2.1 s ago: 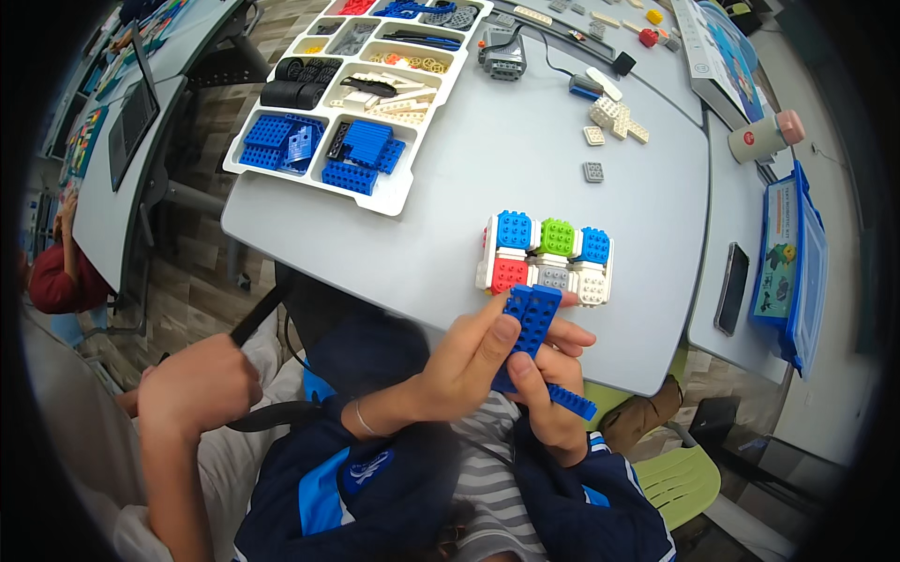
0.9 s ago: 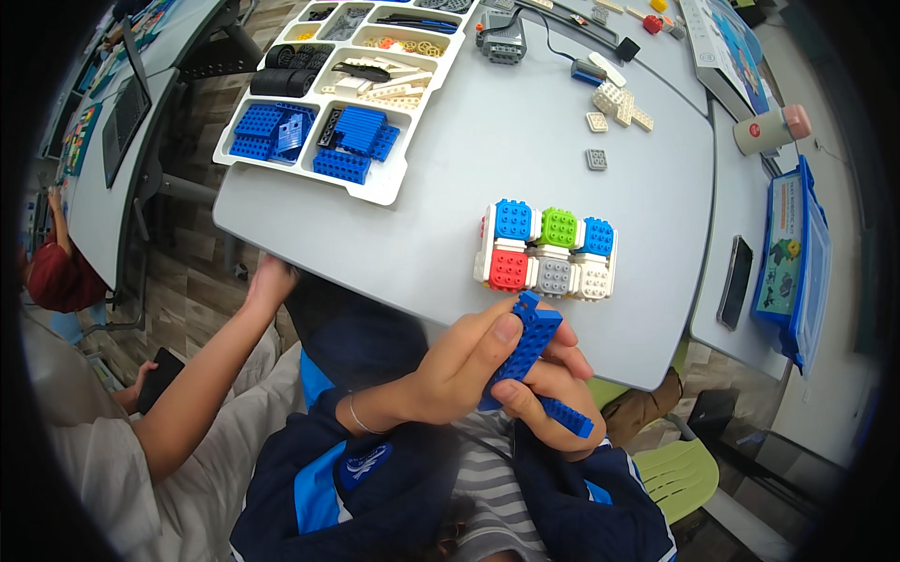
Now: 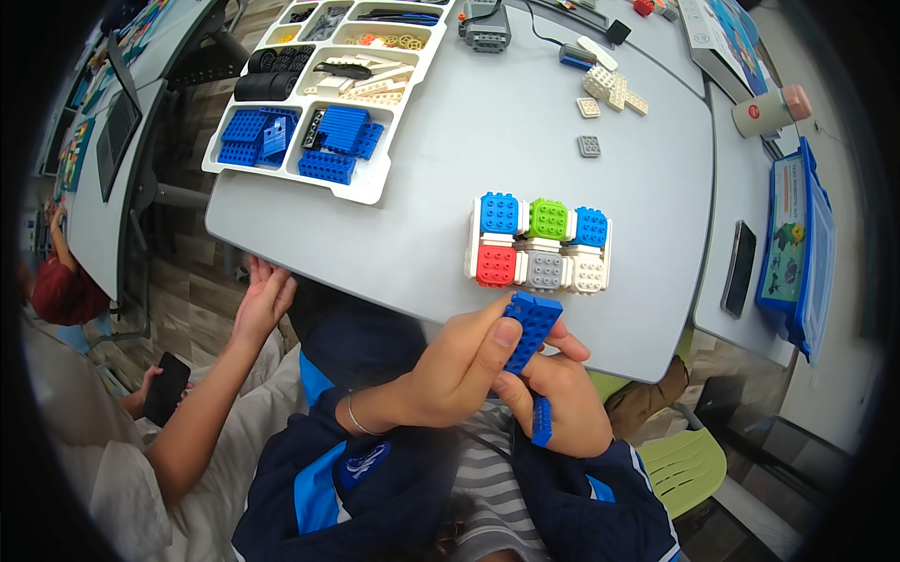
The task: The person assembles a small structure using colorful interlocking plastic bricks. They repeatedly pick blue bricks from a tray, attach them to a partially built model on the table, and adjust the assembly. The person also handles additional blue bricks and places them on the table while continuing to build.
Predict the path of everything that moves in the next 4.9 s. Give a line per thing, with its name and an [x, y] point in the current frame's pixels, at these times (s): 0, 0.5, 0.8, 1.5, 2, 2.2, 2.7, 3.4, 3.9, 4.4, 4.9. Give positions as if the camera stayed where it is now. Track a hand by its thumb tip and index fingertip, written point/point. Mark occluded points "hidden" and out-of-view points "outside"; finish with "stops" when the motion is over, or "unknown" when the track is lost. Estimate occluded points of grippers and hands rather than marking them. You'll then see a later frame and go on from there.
stack of long blue bricks: [526, 334] [530, 339] [561, 342] [571, 340] [528, 336] [523, 336] [526, 332] [517, 319] [417, 218] [447, 210] [443, 214]
long blue beam brick: [541, 419] [534, 429] [552, 437] [559, 438] [562, 406] [579, 394] [573, 403] [593, 336] [637, 249] [572, 213] [548, 215]
left hand: [515, 326]/[560, 325] [527, 343]/[551, 336] [546, 364]/[563, 347] [548, 374]/[563, 346] [518, 310]/[571, 312] [502, 274]/[572, 304] [497, 277]/[559, 336] [477, 277]/[547, 293] [420, 215]/[432, 213] [439, 198]/[436, 164] [498, 216]/[512, 197]
right hand: [483, 388]/[479, 368] [484, 394]/[484, 366] [506, 399]/[507, 391] [504, 409]/[506, 396] [492, 381]/[486, 377] [505, 370]/[493, 378] [496, 367]/[480, 350] [565, 388]/[535, 282] [643, 266]/[635, 251] [587, 221]/[583, 206] [589, 231]/[592, 206]

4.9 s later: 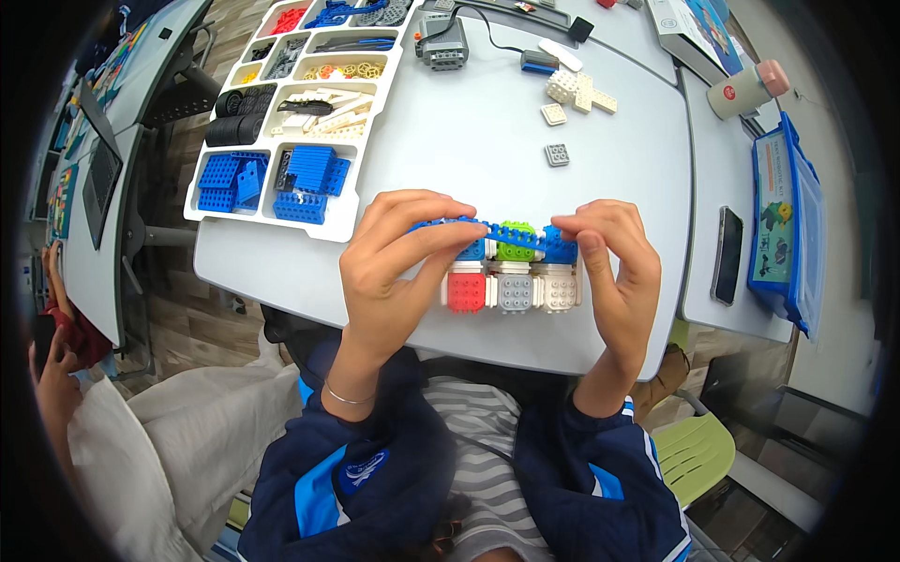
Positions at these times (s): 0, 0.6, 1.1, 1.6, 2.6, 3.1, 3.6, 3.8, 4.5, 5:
multicolored cube model: [512, 267] [512, 267] [512, 267] [512, 267] [512, 267] [518, 263] [516, 262] [517, 261] [524, 264] [499, 310]
long blue beam brick: [515, 236] [512, 235] [509, 234] [508, 232] [539, 331] [520, 354] [529, 341] [531, 337] [539, 333] [589, 339]
left hand: [465, 243]/[475, 224] [463, 242]/[473, 220] [461, 240]/[469, 219] [458, 237]/[466, 216] [470, 326]/[461, 275] [491, 321]/[487, 276] [503, 323]/[492, 280] [505, 324]/[495, 281] [504, 306]/[472, 244] [512, 350]/[497, 250]
right hand: [560, 245]/[560, 221] [557, 246]/[555, 227] [553, 249]/[552, 230] [551, 246]/[553, 229] [552, 354]/[557, 338] [522, 373]/[517, 343] [531, 362]/[535, 327] [530, 359]/[535, 322] [529, 359]/[539, 316] [598, 371]/[584, 321]

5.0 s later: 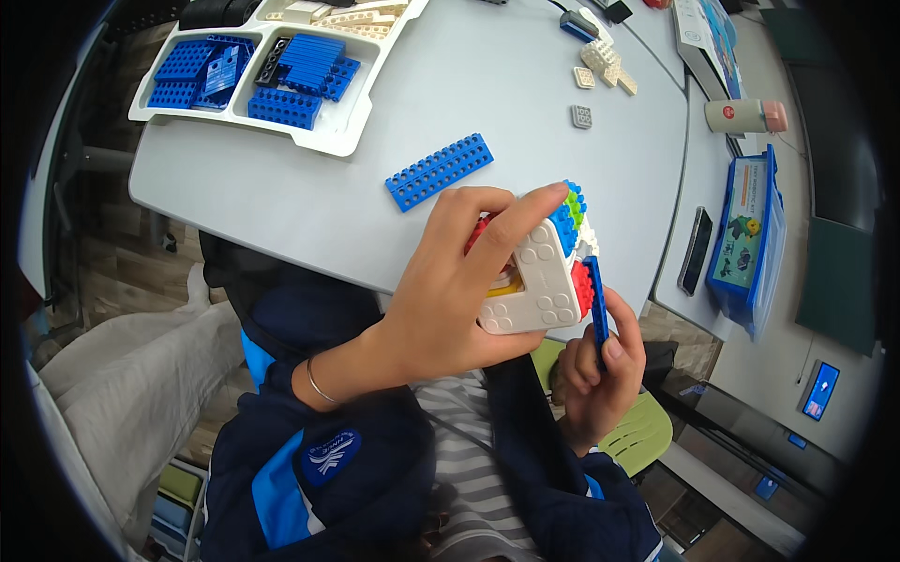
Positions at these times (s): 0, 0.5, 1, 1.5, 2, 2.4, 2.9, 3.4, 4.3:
multicolored cube model: [537, 264] [529, 277] stops
left hand: [523, 311]/[555, 197] [533, 322]/[563, 198] [517, 317]/[541, 189] stops
right hand: [612, 340]/[588, 287] [612, 347]/[603, 283] [627, 351]/[606, 290] [635, 343]/[600, 290] [629, 351]/[605, 292] [619, 357]/[607, 301] [617, 361]/[625, 301] [634, 341]/[591, 292] [623, 346]/[603, 290]

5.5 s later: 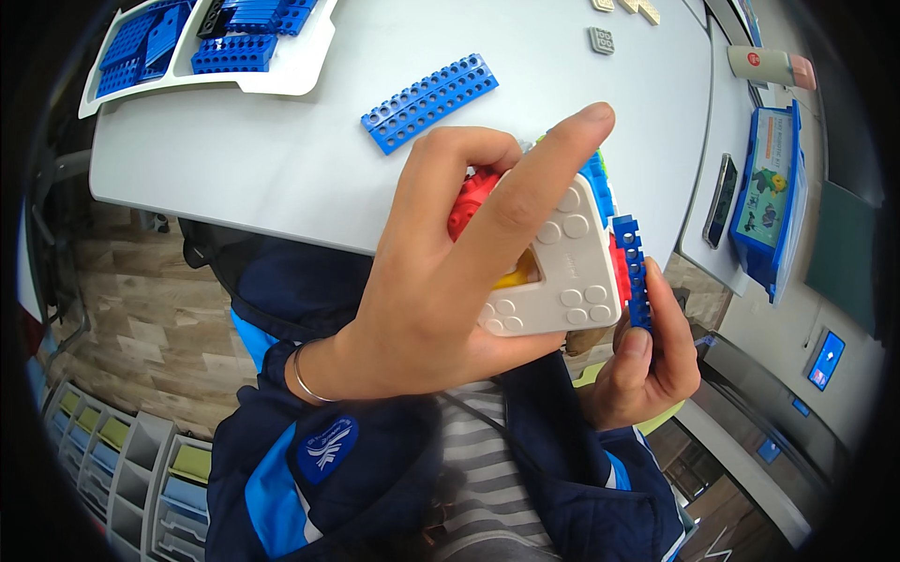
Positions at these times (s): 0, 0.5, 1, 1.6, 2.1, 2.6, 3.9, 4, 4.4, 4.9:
multicolored cube model: [546, 240] [549, 234] [570, 238] [571, 229] [566, 169] [563, 150] stops
long blue beam brick: [633, 273] [634, 268] [650, 283] [623, 273] [552, 244] [542, 259] [517, 209] [402, 210] [303, 139] [214, 78]
stack of short blue bricks: [165, 37] [165, 37] [165, 37] [165, 37] [165, 37] [165, 37] [165, 37] [165, 37] [165, 37] [182, 30]
left hand: [529, 286]/[576, 122] [529, 279]/[574, 127] [574, 292]/[618, 167] [552, 283]/[604, 159] [509, 228]/[524, 104] [441, 227]/[448, 122] [190, 29]/[165, 22] [190, 34]/[170, 26] [162, 47]/[133, 40] [150, 54]/[106, 47]
right hand: [628, 328]/[643, 267] [635, 322]/[639, 266] [638, 289]/[650, 239] [621, 287]/[621, 233] [563, 275]/[556, 215] [606, 252]/[592, 225] [478, 282]/[529, 114] [395, 268]/[381, 113] [195, 93]/[188, 42] [197, 111]/[185, 49]

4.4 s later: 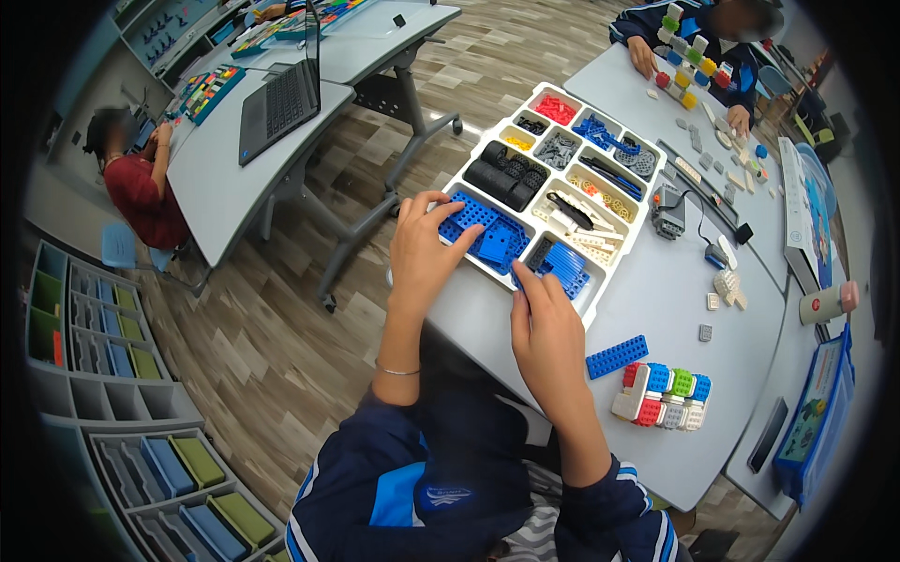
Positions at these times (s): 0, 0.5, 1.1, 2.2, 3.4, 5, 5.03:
long blue beam brick: [575, 362] [541, 306] [500, 244] stops
stack of short blue bricks: [499, 242] [509, 243] [569, 371] [702, 433] [719, 414] stops
short blue beam brick: hidden hidden hidden [639, 435] [681, 417] [692, 427] [692, 427]
left hand: [481, 232]/[457, 203] [476, 234]/[444, 192] [537, 365]/[534, 337] [608, 440]/[629, 421] [649, 442]/[669, 410] [652, 447]/[664, 369] [652, 447]/[664, 369]
right hand: [517, 298]/[521, 264] [497, 298]/[507, 257] [559, 377]/[566, 370] [697, 422]/[709, 415] [668, 426]/[679, 421] [680, 443]/[694, 415] [680, 443]/[693, 415]

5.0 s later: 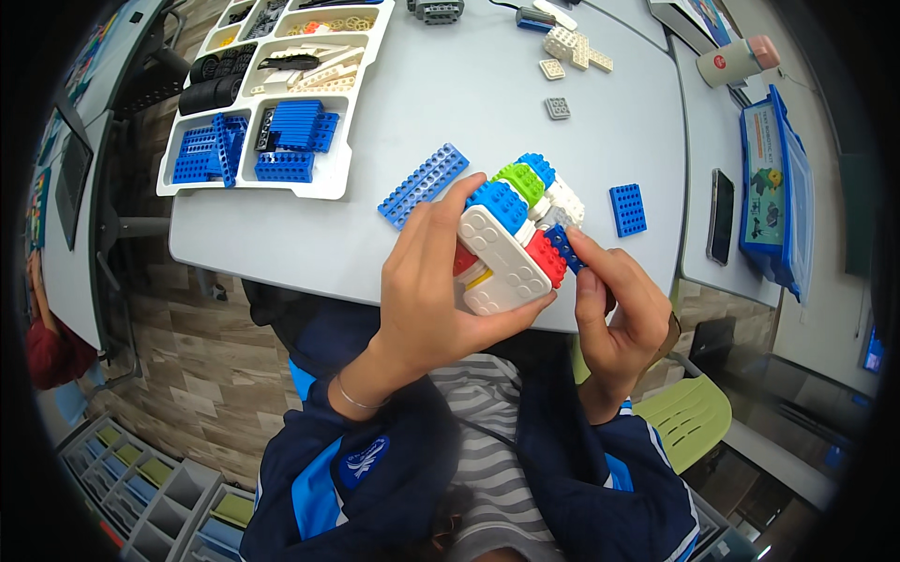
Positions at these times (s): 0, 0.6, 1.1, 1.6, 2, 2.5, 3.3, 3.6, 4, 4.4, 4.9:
multicolored cube model: [517, 233] [518, 207] [525, 180] [525, 180] [525, 180] [525, 180] [525, 180] [525, 180] [528, 177] [547, 189] [553, 195]
stack of short blue bricks: [627, 209] [627, 209] [623, 208] [652, 286] [496, 330] [502, 324] [425, 331] [382, 237] [377, 243] [371, 249] [371, 249]
short blue beam brick: [565, 249] [544, 252] [490, 201] [490, 201] [490, 201] [490, 201] [490, 201] [490, 201] [493, 202] [542, 226] [555, 237]
short blue beam brick: hidden hidden hidden hidden hidden hidden [536, 315] [534, 278] [569, 216] [533, 231] [549, 241]
left hand: [537, 289]/[479, 175] [518, 279]/[473, 163] [464, 235]/[431, 141] [515, 350]/[513, 288] [508, 336]/[501, 320] [500, 327]/[505, 312] [439, 319]/[438, 312] [399, 225]/[382, 206] [464, 223]/[456, 169] [517, 250]/[502, 199] [533, 261]/[512, 206]
right hand: [580, 271]/[574, 226] [574, 258]/[573, 227] [608, 221]/[632, 201] [608, 296]/[642, 296] [521, 311]/[531, 310] [505, 310]/[521, 322] [537, 319]/[539, 334] [543, 267]/[520, 282] [563, 239]/[574, 195] [545, 256]/[555, 222] [551, 275]/[554, 241]

